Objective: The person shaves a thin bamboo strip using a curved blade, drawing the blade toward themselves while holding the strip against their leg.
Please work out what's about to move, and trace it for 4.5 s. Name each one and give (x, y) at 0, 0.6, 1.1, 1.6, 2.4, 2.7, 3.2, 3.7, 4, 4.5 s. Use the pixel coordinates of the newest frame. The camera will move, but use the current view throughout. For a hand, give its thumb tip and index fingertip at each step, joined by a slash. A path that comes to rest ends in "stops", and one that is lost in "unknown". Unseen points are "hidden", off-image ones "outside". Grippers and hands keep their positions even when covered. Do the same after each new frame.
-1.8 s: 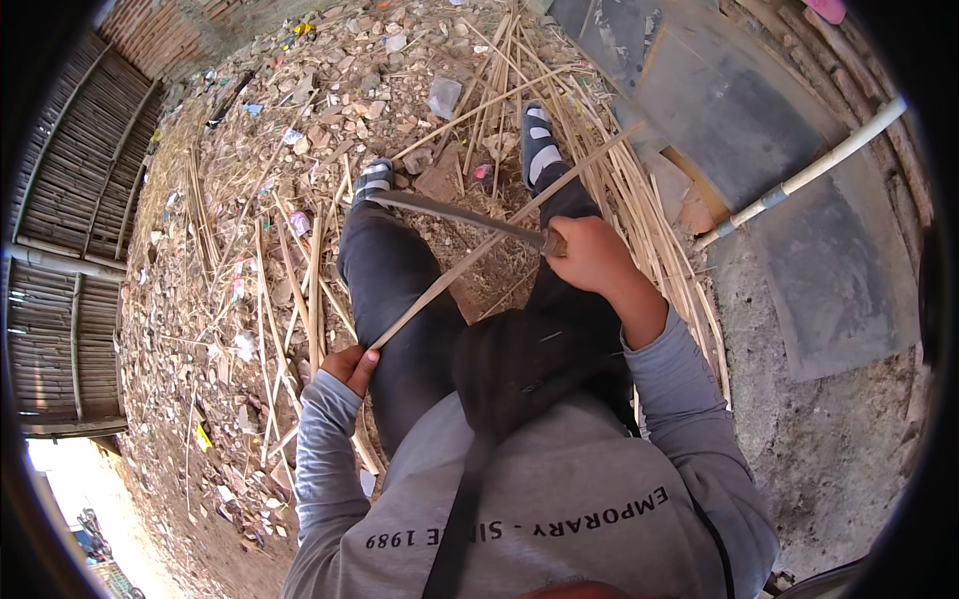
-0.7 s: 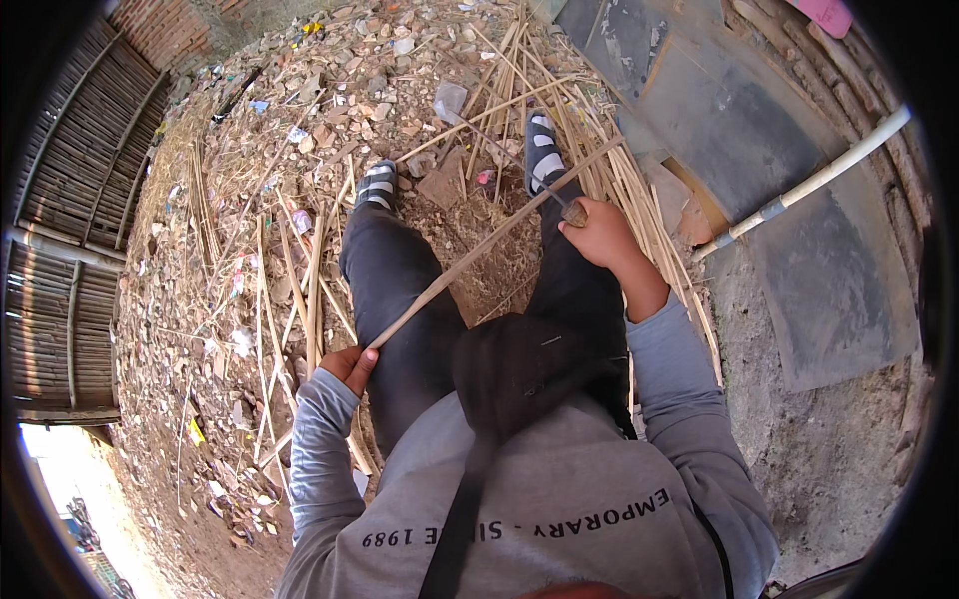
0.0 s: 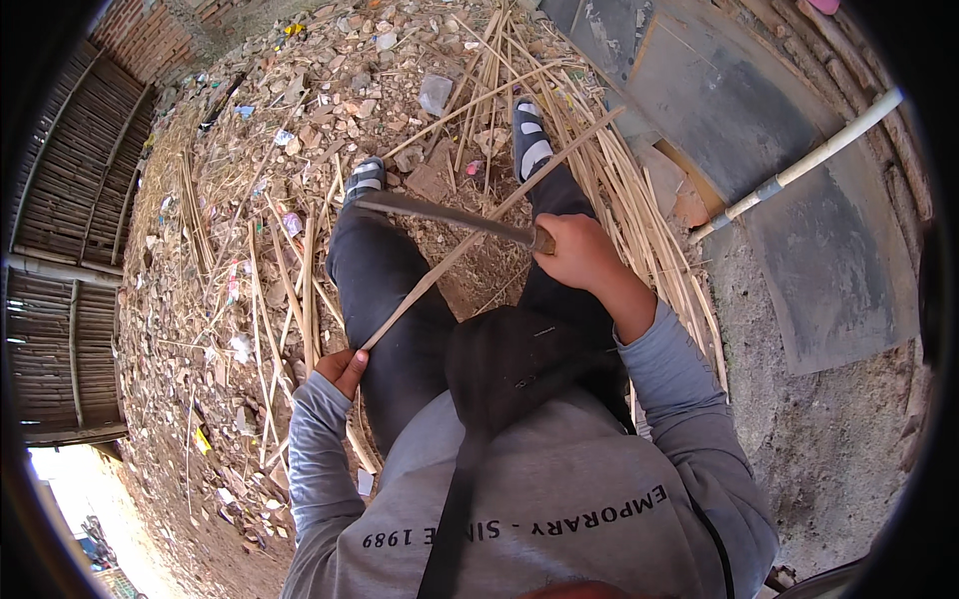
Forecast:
long knife with wooden handle: (457, 217) (480, 194) (488, 212) (458, 218) (462, 218) (460, 201) (439, 256) (457, 233) (489, 204) (463, 224)
thin bamboo strip: (457, 255) (455, 258) (445, 254) (453, 266) (445, 273) (444, 271) (446, 276) stops
left hand: (366, 347)/(368, 370) (367, 353)/(362, 377) (356, 354)/(348, 363) (372, 349)/(355, 365) (373, 348)/(355, 366) (375, 348)/(356, 366) (378, 348)/(359, 364) stops
right hand: (539, 248)/(546, 236) (545, 246)/(559, 234) (550, 267)/(561, 254) (537, 254)/(548, 240) (536, 257)/(542, 248) (527, 255)/(537, 244) (519, 278)/(528, 266) (530, 269)/(539, 258) (543, 258)/(553, 250) (530, 273)/(543, 260)

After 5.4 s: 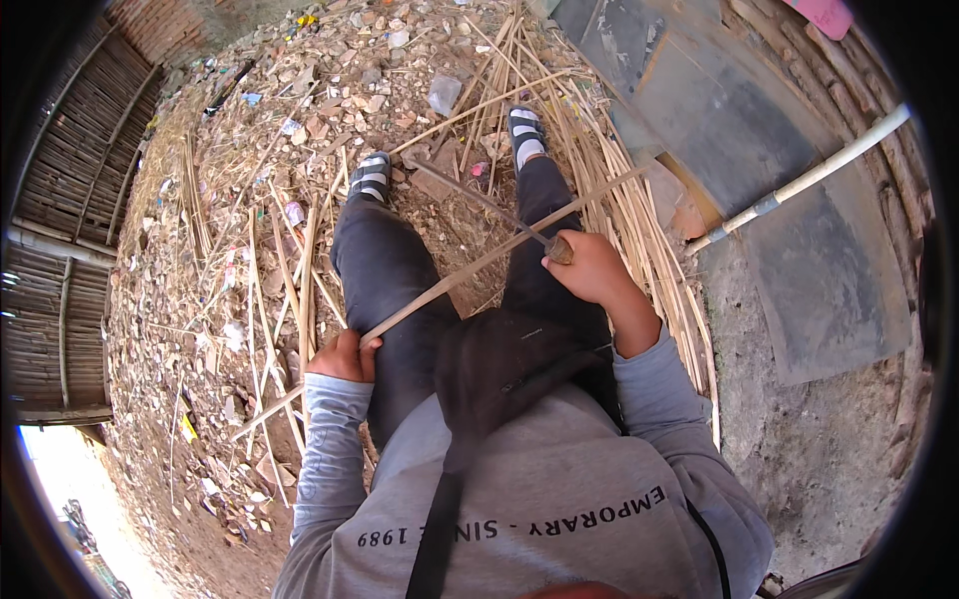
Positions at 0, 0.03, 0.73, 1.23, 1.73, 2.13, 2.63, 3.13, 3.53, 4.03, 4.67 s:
long knife with wooden handle: (491, 208) (481, 212) (462, 226) (450, 242) (458, 233) (497, 201) (502, 193) (481, 199) (466, 228) (525, 192) (522, 183)
right hand: (545, 263)/(556, 255) (542, 266)/(553, 257) (535, 266)/(549, 256) (528, 274)/(539, 261) (530, 273)/(541, 262) (548, 261)/(558, 250) (554, 254)/(563, 244) (545, 254)/(558, 246) (539, 266)/(550, 257) (567, 252)/(579, 246) (570, 244)/(580, 234)

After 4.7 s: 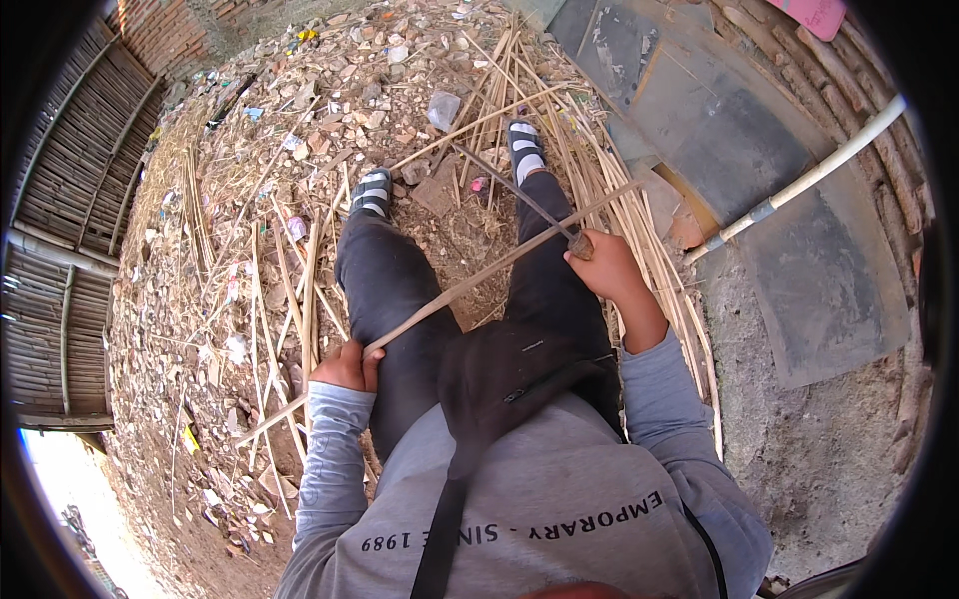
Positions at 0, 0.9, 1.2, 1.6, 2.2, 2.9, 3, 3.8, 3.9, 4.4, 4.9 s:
long knife with wooden handle: (521, 196) (480, 235) (525, 192) (525, 192) (542, 193) (547, 202) (527, 209) (507, 225) (524, 215) (517, 219) (573, 193)
right hand: (568, 256)/(578, 246) (549, 275)/(561, 265) (568, 256)/(579, 246) (567, 254)/(576, 246) (572, 257)/(582, 246) (580, 262)/(591, 256) (570, 270)/(581, 263) (563, 277)/(574, 268) (573, 267)/(582, 257) (568, 277)/(580, 270) (596, 260)/(604, 254)

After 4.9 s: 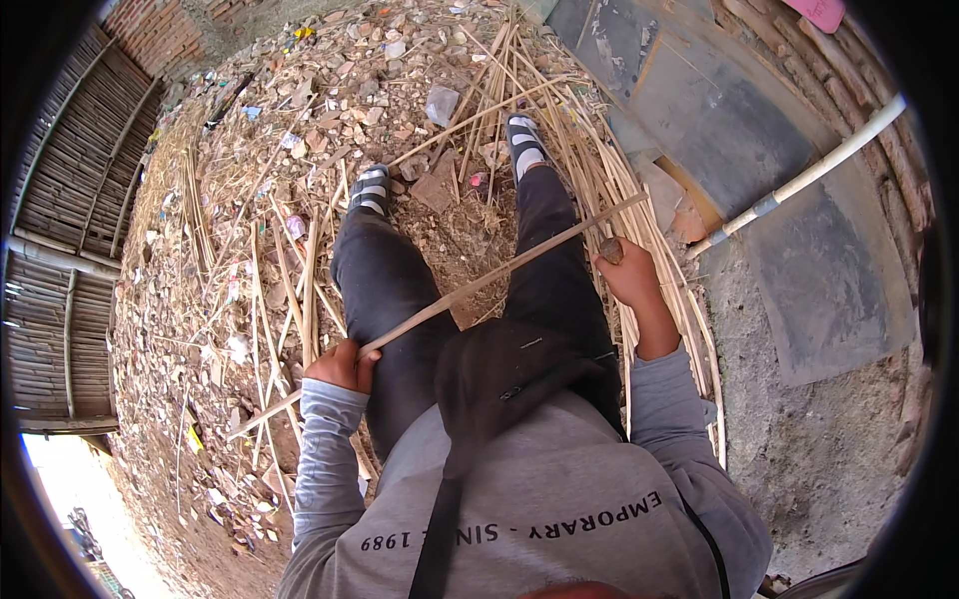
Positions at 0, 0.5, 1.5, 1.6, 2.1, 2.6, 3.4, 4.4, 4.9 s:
long knife with wooden handle: (571, 189) (546, 202) (545, 206) (546, 207) (548, 203) (549, 218) (539, 199) (573, 181) (507, 224)
right hand: (595, 256)/(604, 250) (577, 266)/(589, 261) (571, 271)/(583, 266) (571, 271)/(584, 266) (570, 270)/(582, 264) (570, 279)/(583, 272) (581, 264)/(595, 257) (600, 257)/(611, 247) (567, 281)/(579, 271)

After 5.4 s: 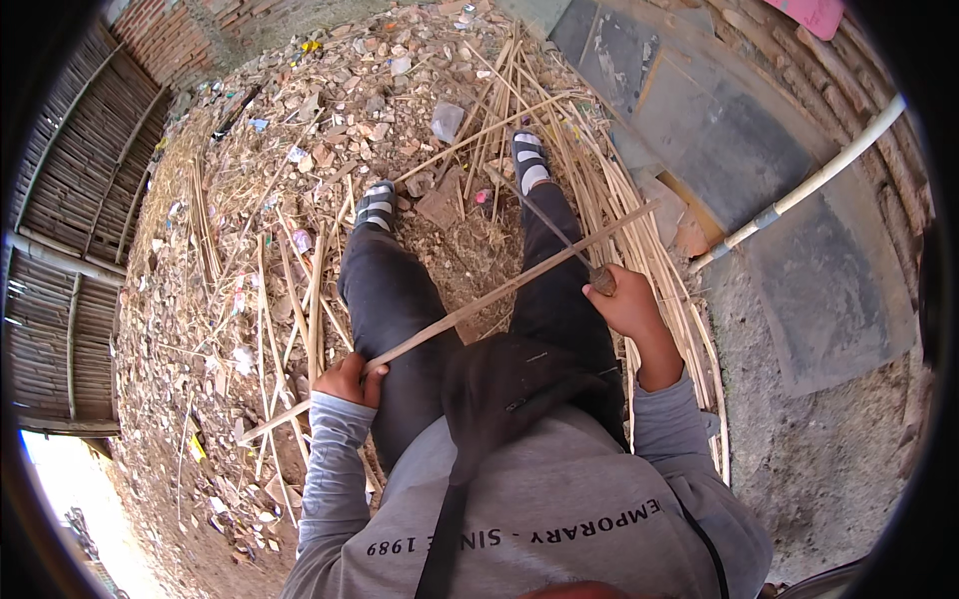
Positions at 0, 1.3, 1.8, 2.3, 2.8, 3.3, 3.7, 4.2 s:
long knife with wooden handle: (556, 231) (560, 220) (546, 230) (553, 230) (545, 228) (561, 222) (566, 216) (527, 251)

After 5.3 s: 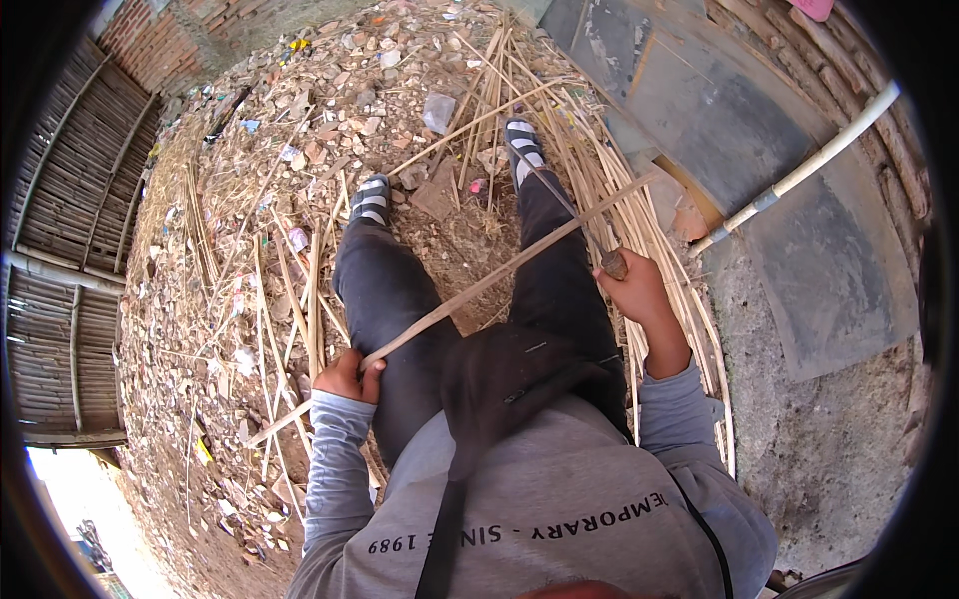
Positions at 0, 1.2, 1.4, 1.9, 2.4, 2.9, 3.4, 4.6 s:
long knife with wooden handle: (566, 207) (560, 212) (573, 229) (523, 241) (513, 241) (502, 251) (532, 222) (528, 231)
right hand: (598, 273)/(609, 266) (596, 277)/(611, 272) (608, 292)/(618, 283) (577, 289)/(590, 282) (569, 287)/(584, 281) (558, 297)/(571, 290) (577, 283)/(590, 277) (576, 290)/(590, 282)

